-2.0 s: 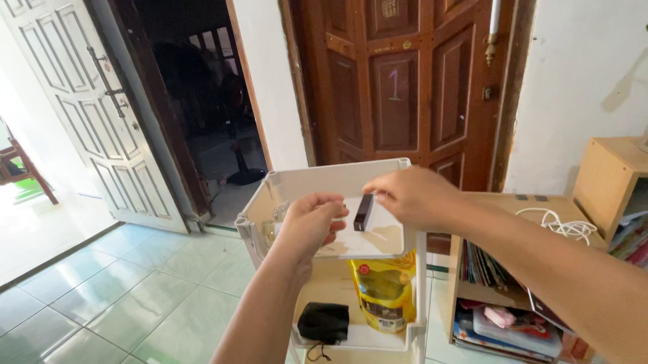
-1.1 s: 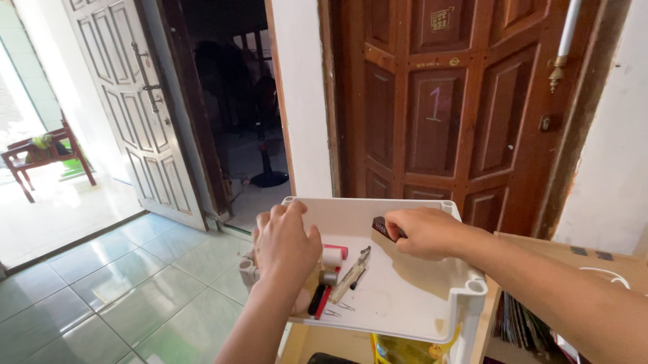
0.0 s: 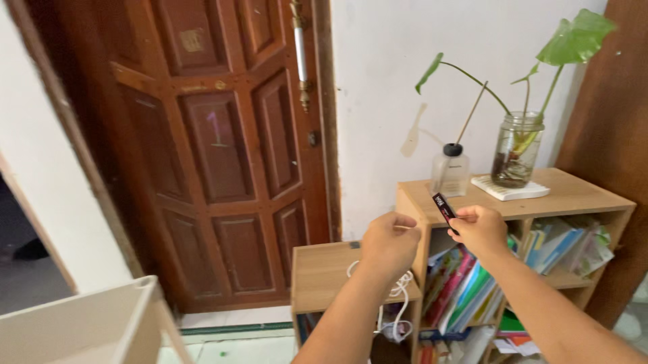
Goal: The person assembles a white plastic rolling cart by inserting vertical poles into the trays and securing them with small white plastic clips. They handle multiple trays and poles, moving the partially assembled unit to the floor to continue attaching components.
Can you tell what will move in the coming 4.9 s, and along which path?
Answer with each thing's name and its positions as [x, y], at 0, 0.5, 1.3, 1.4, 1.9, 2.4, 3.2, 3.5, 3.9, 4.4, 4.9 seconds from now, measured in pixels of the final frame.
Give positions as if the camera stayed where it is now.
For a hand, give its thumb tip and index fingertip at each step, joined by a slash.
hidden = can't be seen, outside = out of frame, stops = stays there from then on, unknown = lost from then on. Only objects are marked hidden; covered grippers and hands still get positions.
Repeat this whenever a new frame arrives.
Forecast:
slim dark rectangular box: [446, 211] [432, 202] [425, 201] stops
yellowish perfume bottle with silver cap: outside outside outside outside outside outside [7, 357] [289, 213] [458, 188] [461, 172] [455, 176]
clear perfume bottle with white cap: outside outside outside outside outside outside [149, 298] [349, 221] [500, 194] [485, 178] [473, 177]
left hand: [416, 233]/[412, 228] [418, 214]/[415, 210] [107, 269]/[120, 265] [34, 324]/[50, 318] outside outside [111, 229]/[151, 247] [333, 175]/[333, 190] [476, 179]/[455, 175] [477, 182]/[456, 169] [465, 195]/[443, 176]
right hand: [451, 219]/[455, 214] [435, 213]/[438, 208] [160, 250]/[164, 236] [103, 295]/[113, 279] outside outside [173, 217]/[178, 244] [343, 170]/[339, 191] [494, 164]/[485, 173] [488, 164]/[473, 169] [471, 177]/[471, 168]

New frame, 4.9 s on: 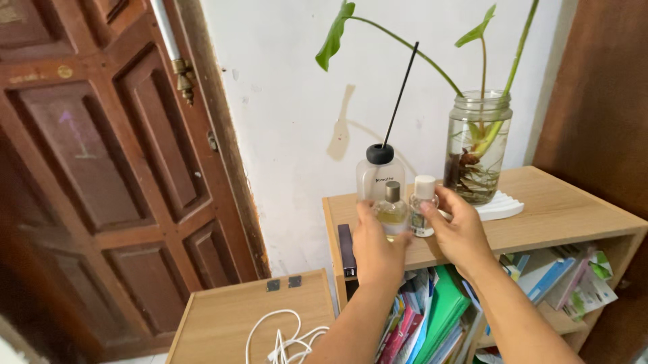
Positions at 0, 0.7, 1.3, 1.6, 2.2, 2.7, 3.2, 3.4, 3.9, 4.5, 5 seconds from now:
yellowish perfume bottle with silver cap: [392, 212] [398, 202] [406, 202] stops
clear perfume bottle with white cap: [423, 207] [425, 199] [428, 190] [422, 187] hidden hidden hidden hidden hidden hidden hidden
left hand: [410, 237]/[379, 206] [395, 228]/[382, 212] [402, 225]/[395, 222] [404, 228]/[395, 223] [320, 228]/[317, 226] outside unknown
right hand: [422, 205]/[426, 188] [416, 207]/[433, 184] [420, 212]/[439, 189] [430, 205]/[442, 187] [397, 196]/[406, 169] outside unknown

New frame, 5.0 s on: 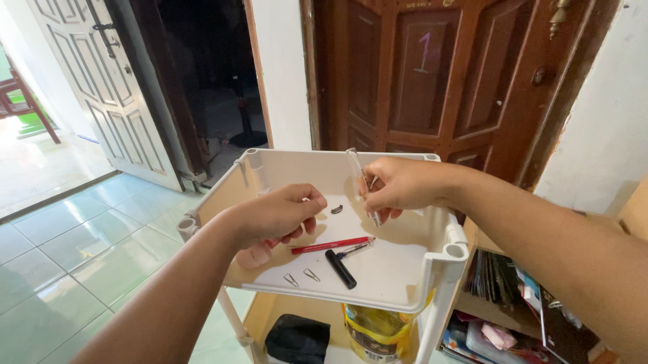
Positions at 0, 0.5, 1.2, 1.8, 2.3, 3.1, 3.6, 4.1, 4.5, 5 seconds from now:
pink cosmetic tube: [287, 235] [296, 205] [315, 227] [310, 225] [306, 223] [329, 176] [487, 109] outside outside hidden
red cosmetic pencil: [331, 245] [331, 245] [331, 245] [294, 217] [313, 224] [367, 153] [609, 70] outside outside outside
slim clear spray vial: [364, 187] [364, 180] [356, 202] [333, 212] [356, 200] [394, 161] [551, 117] outside outside hidden
black cosmetic tube: [340, 269] [340, 269] [340, 269] [340, 269] [345, 268] [362, 171] [533, 106] outside outside outside
small thin black makeup brush: [353, 250] [353, 250] [353, 250] [353, 250] [361, 212] [374, 145] hidden hidden hidden hidden
left hand: [322, 205]/[322, 214] [312, 209]/[317, 213] [319, 252]/[321, 243] [293, 230]/[285, 228] [331, 255]/[323, 240] [354, 191]/[348, 198] [523, 119]/[503, 141] outside outside outside
right hand: [368, 210]/[367, 203] [358, 188]/[369, 138] [354, 211]/[353, 196] [345, 239]/[345, 219] [371, 213]/[379, 217] [380, 161]/[374, 163] [526, 101]/[522, 130] outside outside outside

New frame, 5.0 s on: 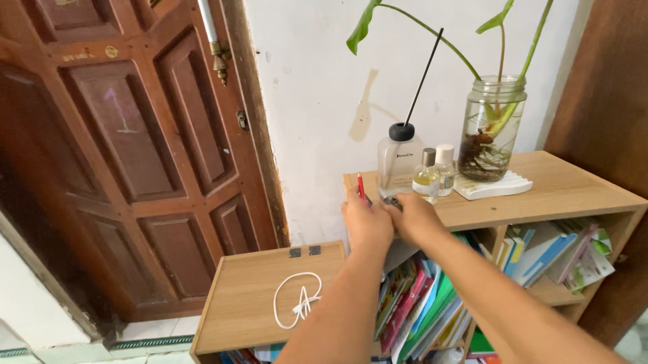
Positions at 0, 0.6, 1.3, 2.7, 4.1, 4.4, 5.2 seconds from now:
small round pale pink container: outside outside outside outside outside outside [394, 224]
small dark curved hair clip: outside outside outside outside outside outside [449, 212]
left hand: [375, 207]/[358, 187] [373, 178]/[369, 176] [354, 182]/[362, 181] outside outside outside [411, 238]/[387, 222]
right hand: [385, 207]/[397, 202] [390, 202]/[391, 206] [411, 199]/[395, 188] outside outside outside [456, 211]/[459, 215]

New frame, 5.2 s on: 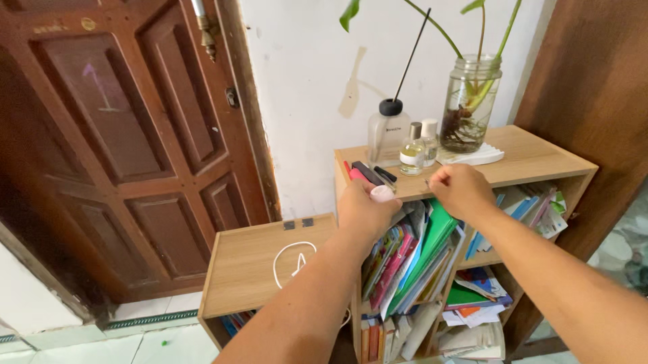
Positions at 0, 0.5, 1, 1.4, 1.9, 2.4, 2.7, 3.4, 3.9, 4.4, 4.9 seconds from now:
small round pale pink container: [382, 194] [381, 196] [408, 184] [400, 172] stops
left hand: [397, 205]/[376, 193] [393, 204]/[375, 193] [378, 213]/[362, 195] [356, 212]/[340, 193] [32, 261]/[27, 245] outside outside outside outside outside outside
right hand: [434, 182]/[436, 185] [403, 172]/[406, 171] [395, 189]/[409, 185] [390, 167]/[410, 157] [31, 236]/[64, 222] outside outside outside outside outside outside

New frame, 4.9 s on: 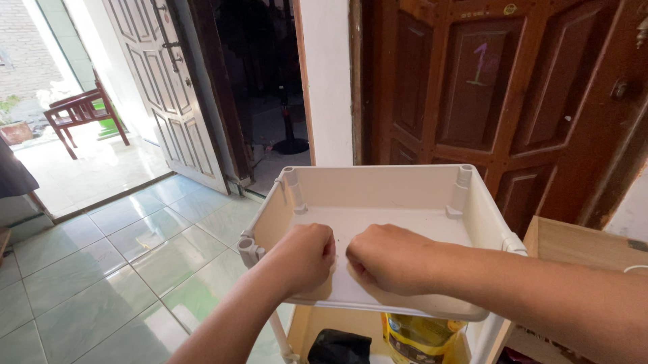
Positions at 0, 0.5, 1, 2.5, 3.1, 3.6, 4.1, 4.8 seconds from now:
metal wire hair clip: [359, 294] [373, 282] [373, 280] outside hidden hidden hidden hidden
left hand: [328, 258]/[325, 260] [341, 268]/[338, 269] [346, 265]/[343, 267] outside outside outside outside [442, 262]/[429, 252]
right hand: [360, 270]/[370, 276] [381, 280]/[379, 268] [391, 281]/[396, 283] outside outside outside outside [500, 236]/[473, 223]

